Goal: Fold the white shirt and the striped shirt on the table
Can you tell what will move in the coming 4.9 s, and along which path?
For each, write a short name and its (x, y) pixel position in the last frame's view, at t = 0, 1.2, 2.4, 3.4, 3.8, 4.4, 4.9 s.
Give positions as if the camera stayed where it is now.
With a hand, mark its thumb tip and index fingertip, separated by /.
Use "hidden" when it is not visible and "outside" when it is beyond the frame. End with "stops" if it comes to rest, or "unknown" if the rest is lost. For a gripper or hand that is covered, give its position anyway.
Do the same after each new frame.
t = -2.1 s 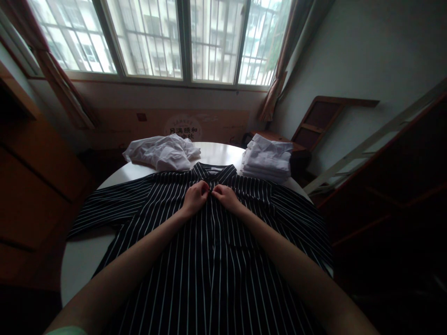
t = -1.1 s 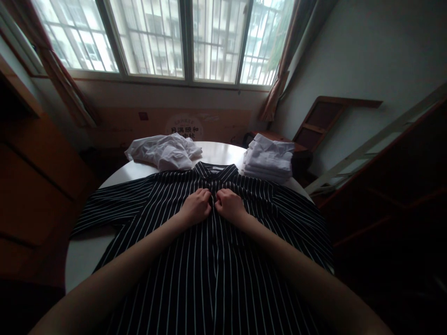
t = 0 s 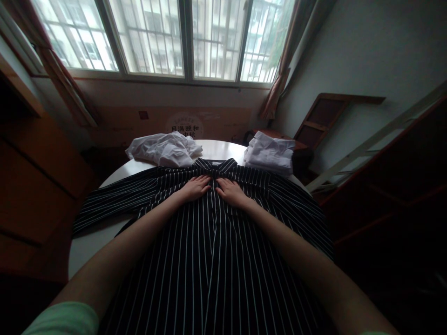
right hand: (217, 189)/(216, 180) (219, 179)/(218, 179) (214, 188)/(217, 187) (218, 186)/(218, 186) stops

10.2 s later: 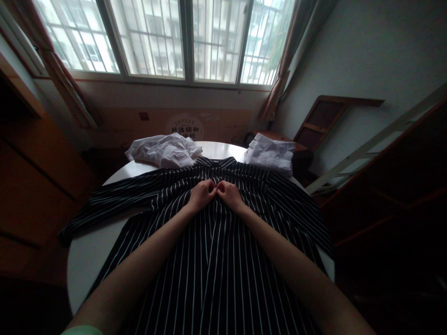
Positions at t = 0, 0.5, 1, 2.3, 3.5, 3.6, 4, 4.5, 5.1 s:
right hand: (217, 190)/(217, 190) (217, 190)/(217, 190) (216, 189)/(217, 190) (217, 190)/(218, 191) (218, 190)/(217, 189) (216, 189)/(217, 189) (216, 192)/(217, 189) (225, 187)/(222, 186) (222, 188)/(222, 181)

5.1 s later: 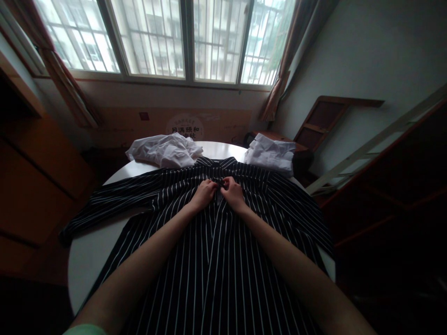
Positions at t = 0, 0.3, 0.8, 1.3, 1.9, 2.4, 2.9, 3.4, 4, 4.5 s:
right hand: (223, 188)/(223, 181) (222, 189)/(222, 188) (220, 189)/(219, 189) (218, 188)/(218, 187) (217, 188)/(217, 187) (219, 187)/(216, 187) (219, 189)/(217, 189) stops

